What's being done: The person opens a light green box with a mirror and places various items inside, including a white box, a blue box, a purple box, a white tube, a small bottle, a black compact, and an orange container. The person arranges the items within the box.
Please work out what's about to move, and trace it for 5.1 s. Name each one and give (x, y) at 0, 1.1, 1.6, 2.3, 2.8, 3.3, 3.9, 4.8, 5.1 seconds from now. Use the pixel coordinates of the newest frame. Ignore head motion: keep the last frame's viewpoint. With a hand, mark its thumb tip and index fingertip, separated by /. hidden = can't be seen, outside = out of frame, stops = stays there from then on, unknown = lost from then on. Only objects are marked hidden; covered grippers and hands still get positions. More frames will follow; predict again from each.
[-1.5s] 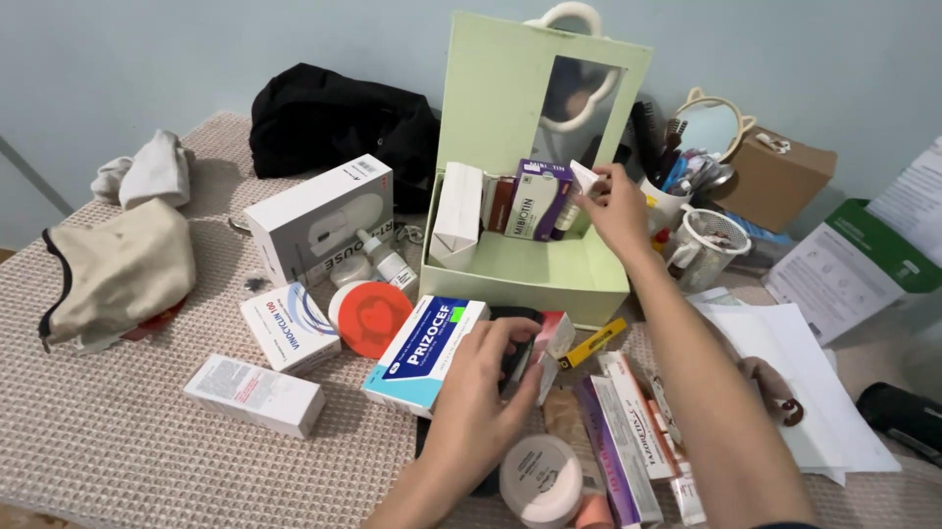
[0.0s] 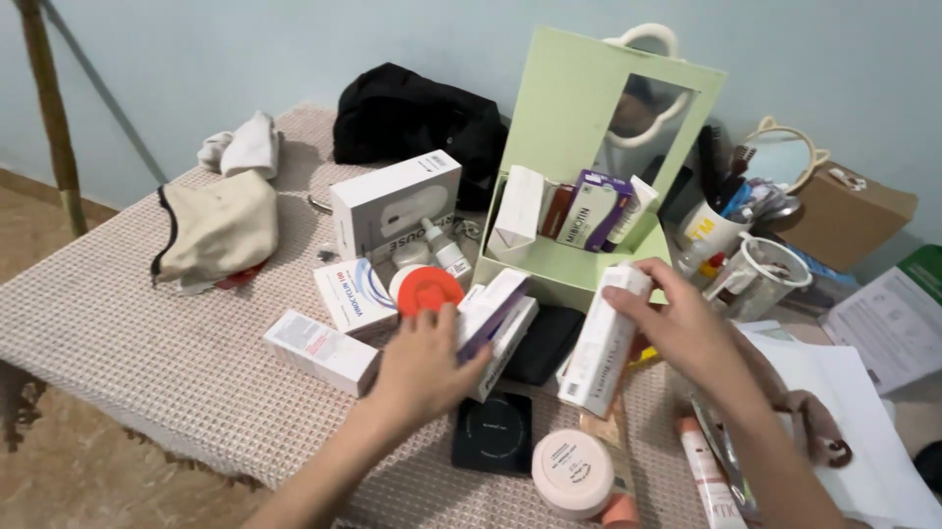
blue and white Prizocef box: (502, 353) (119, 295) (101, 270) (107, 321) stops
long purple and white box: (493, 310) (82, 265) (68, 254) (89, 280) stops
white and orange Tazoretin box: (605, 338) (188, 314) (180, 313) stops
white Vinocyclin box with blue arcs: (355, 295) (355, 295) (355, 295) (400, 296) (525, 353) (573, 367) (566, 363) (584, 362) (587, 357)
left hand: (497, 357)/(458, 326) (149, 290)/(57, 282) (151, 281)/(62, 233) (408, 353)/(395, 248) (538, 421)/(492, 274) (593, 405)/(592, 318) (582, 400)/(568, 357) (589, 409)/(569, 342) (581, 390)/(571, 339)
right hand: (608, 300)/(620, 284) (146, 288)/(188, 254) (177, 272)/(206, 239) (565, 365)/(552, 336) (555, 356)/(563, 311) (592, 369)/(607, 342) (605, 364)/(606, 345) (657, 389)/(611, 377) (641, 405)/(614, 396)

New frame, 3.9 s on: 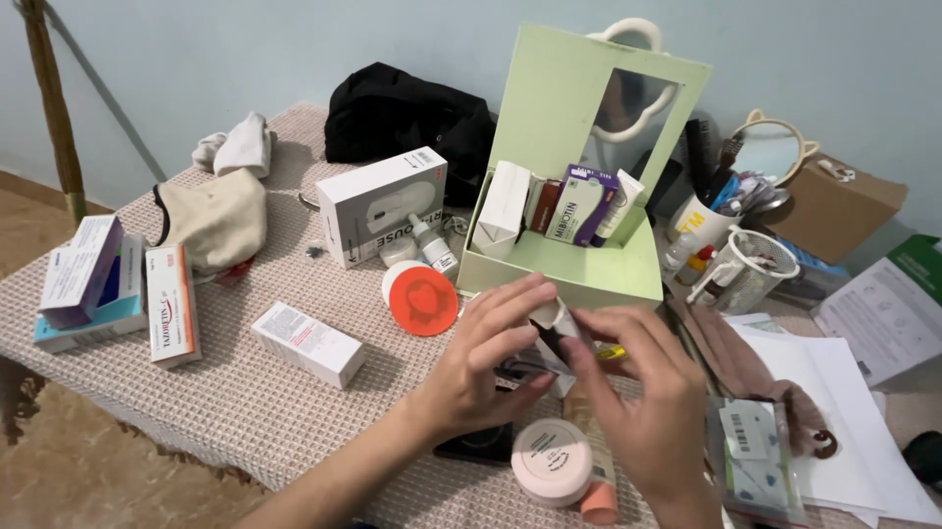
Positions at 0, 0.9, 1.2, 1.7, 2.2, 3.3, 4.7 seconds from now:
white Vinocyclin box with blue arcs: (539, 341) (557, 339) (560, 334) (545, 297) (548, 298) (521, 335) (541, 339)
silver blister pack: hidden (553, 348) (563, 346) hidden hidden (579, 353) hidden
left hand: (559, 379)/(539, 334) (565, 387)/(541, 319) (559, 370)/(543, 317) (552, 332)/(572, 308) (549, 333)/(576, 305) (537, 376)/(529, 306) (562, 372)/(553, 290)
right hand: (577, 341)/(579, 323) (628, 365)/(582, 354) (611, 380)/(586, 372) (571, 334)/(600, 300) (576, 338)/(611, 318) (628, 370)/(629, 380) (579, 342)/(576, 310)

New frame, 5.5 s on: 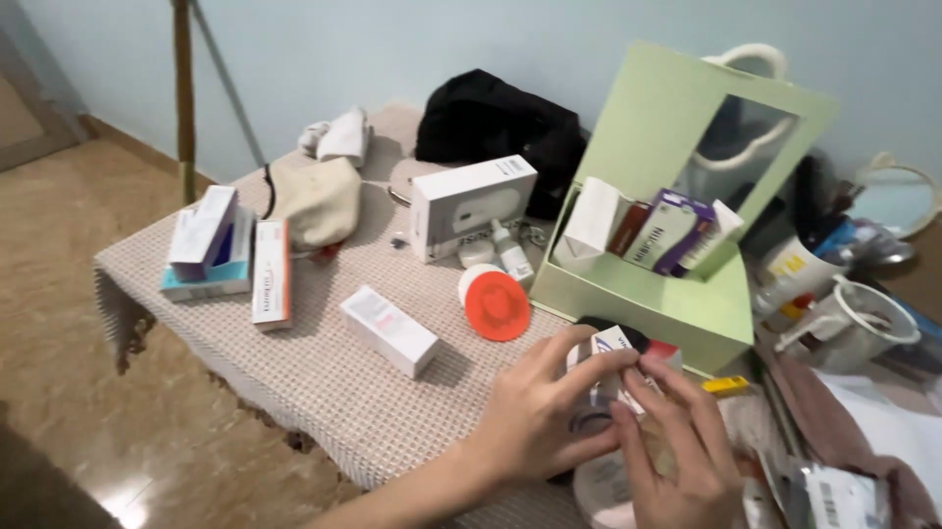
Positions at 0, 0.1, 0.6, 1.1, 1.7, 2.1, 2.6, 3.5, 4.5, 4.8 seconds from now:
white Vinocyclin box with blue arcs: (605, 376) (600, 369) (603, 361) (596, 351) (554, 321) (267, 201) (251, 210) (245, 229) stops
white carton with red top flap: (389, 329) (389, 329) (389, 329) (389, 329) (389, 329) (389, 329) (386, 324) (626, 328) (598, 343) (599, 343)
left hand: (632, 424)/(628, 358) (627, 409)/(622, 347) (618, 391)/(622, 308) (614, 381)/(613, 314) (593, 351)/(548, 264) (305, 199)/(246, 175) (281, 223)/(240, 186) (640, 356)/(635, 285) (582, 355)/(606, 305) (600, 362)/(615, 308)
right hand: (622, 399)/(632, 372) (614, 392)/(629, 359) (633, 379)/(633, 338) (616, 374)/(624, 335) (619, 362)/(632, 313) (627, 396)/(686, 362) (388, 356)/(399, 308) (643, 379)/(691, 311) (640, 385)/(622, 371) (614, 365)/(624, 347)

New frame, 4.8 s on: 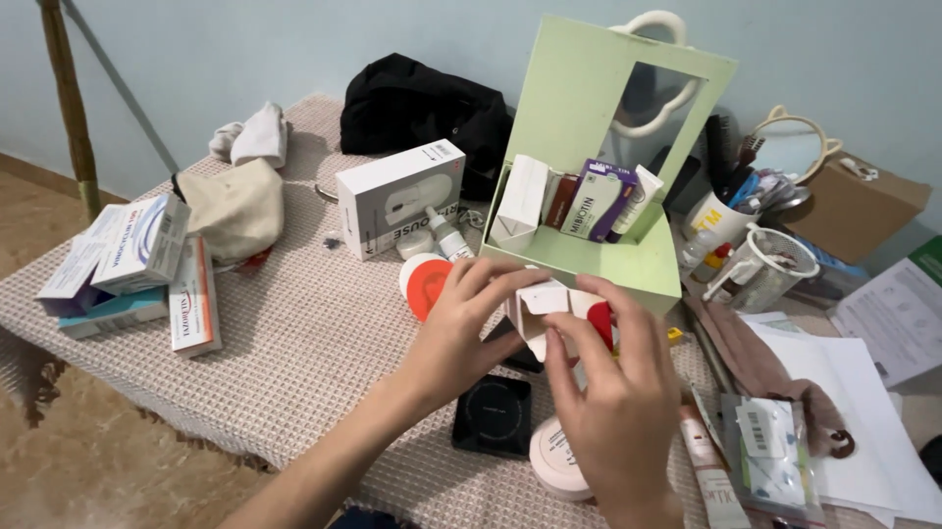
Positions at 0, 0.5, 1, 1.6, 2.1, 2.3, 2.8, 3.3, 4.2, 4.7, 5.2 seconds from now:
white carton with red top flap: (536, 312) (543, 307) (521, 222) (500, 245) (495, 279) (496, 281) (529, 318) (551, 346) (554, 351) (554, 351) (552, 303)
small dropper bottle with green label: hidden hidden hidden hidden (634, 332) (636, 344) (622, 313) (656, 342) (654, 347) (656, 346) (633, 265)
left hand: (541, 330)/(548, 275) (540, 321)/(548, 269) (522, 279)/(578, 252) (503, 290)/(560, 257) (483, 302)/(500, 245) (481, 306)/(502, 247) (546, 350)/(553, 275) (559, 390)/(564, 303) (567, 391)/(569, 306) (558, 392)/(561, 310) (573, 333)/(564, 271)
right hand: (551, 330)/(558, 312) (570, 333)/(576, 303) (567, 310)/(561, 288) (548, 310)/(558, 292) (691, 360)/(671, 372) (696, 374)/(679, 386) (676, 328)/(670, 321) (731, 308)/(714, 344) (719, 315)/(697, 303) (708, 319)/(688, 305) (671, 248)/(661, 238)

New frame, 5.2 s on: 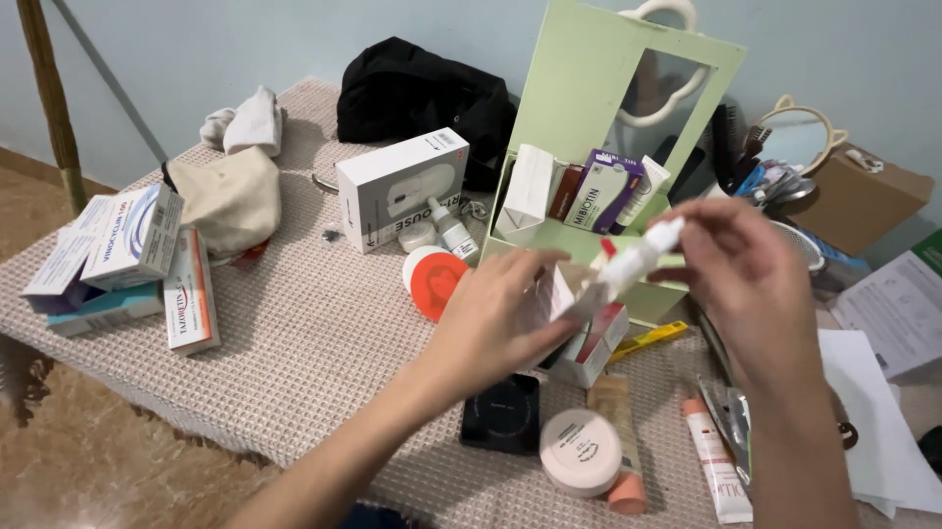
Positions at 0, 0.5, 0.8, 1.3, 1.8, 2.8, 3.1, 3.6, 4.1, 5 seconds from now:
white carton with red top flap: (556, 297) (505, 275) (504, 281) (492, 278) (443, 267) (231, 221) stops
small dropper bottle with green label: (639, 257) (582, 220) (559, 205) stops
black wallet: (541, 302) (541, 302) (541, 302) (541, 302) (541, 302) (541, 302) (553, 310) (531, 298) (501, 320) (501, 320)
red and white A-Cnotren box: (592, 345) (592, 345) (592, 345) (592, 345) (592, 345) (592, 345) (599, 332) (646, 303) (619, 316) (577, 329)
left hand: (577, 327)/(567, 264) (519, 281)/(499, 195) (509, 291)/(509, 230) (519, 291)/(488, 237) (461, 270)/(448, 229) (493, 340)/(497, 280) (557, 366)/(555, 318) (527, 324)/(531, 286) (612, 354)/(602, 269) (592, 375)/(576, 286)
right hand: (679, 240)/(669, 230) (567, 196)/(565, 192) (559, 179)/(565, 169) (515, 270)/(508, 248) (456, 279)/(455, 242) (574, 399)/(571, 298) (594, 384)/(591, 315) (696, 306)/(687, 287) (627, 341)/(633, 312) (602, 354)/(601, 315)

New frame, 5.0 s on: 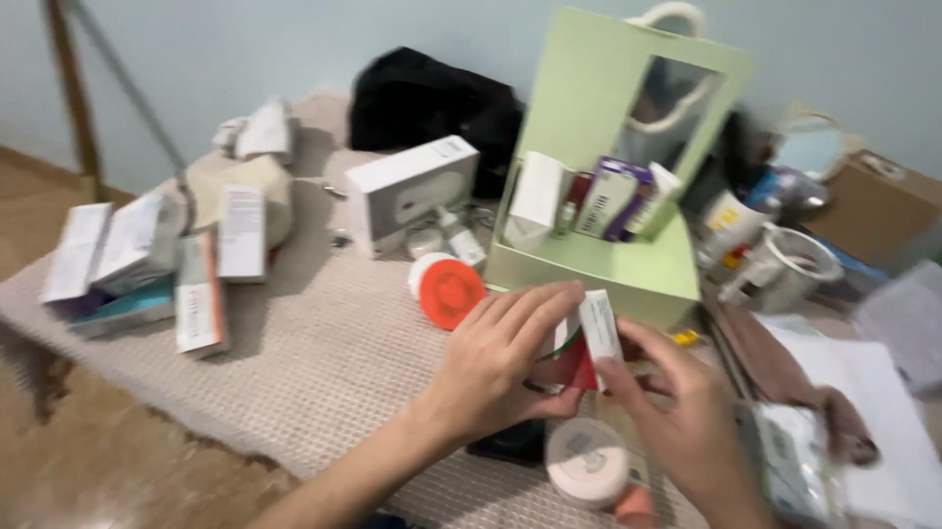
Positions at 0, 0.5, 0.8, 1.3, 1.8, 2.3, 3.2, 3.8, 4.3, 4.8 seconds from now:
red and white A-Cnotren box: (578, 338) (182, 167) (190, 195) (180, 220) stops
round pale pink jar: (586, 461) (586, 461) (586, 461) (586, 461) (575, 445) (558, 447) stops
peach cosmetic tube: (627, 463) (627, 463) (627, 463) (627, 463) (627, 463) (642, 433) (670, 213) (670, 203) stops
black square compact: (508, 438) (508, 438) (508, 438) (508, 438) (508, 405) (495, 378) (476, 380) stops
clear plastic packet with barcode: (787, 456) (787, 456) (787, 456) (787, 456) (787, 456) (787, 456) (787, 456) (787, 456) (775, 424) (726, 399)
left hand: (594, 384)/(577, 295) (214, 170)/(121, 142) (214, 198)/(144, 180) (280, 228)/(232, 178) (538, 451)/(532, 353) (536, 402)/(533, 338) (626, 362)/(623, 314) (650, 373)/(651, 331) (711, 439)/(731, 434) (665, 410)/(675, 370)
right hand: (604, 363)/(605, 324) (295, 294)/(294, 241) (173, 284)/(185, 265) (466, 337)/(465, 285) (553, 489)/(567, 392) (602, 438)/(643, 379) (666, 208)/(682, 223) (714, 291)/(725, 301) (743, 451)/(749, 413) (713, 431)/(722, 386)

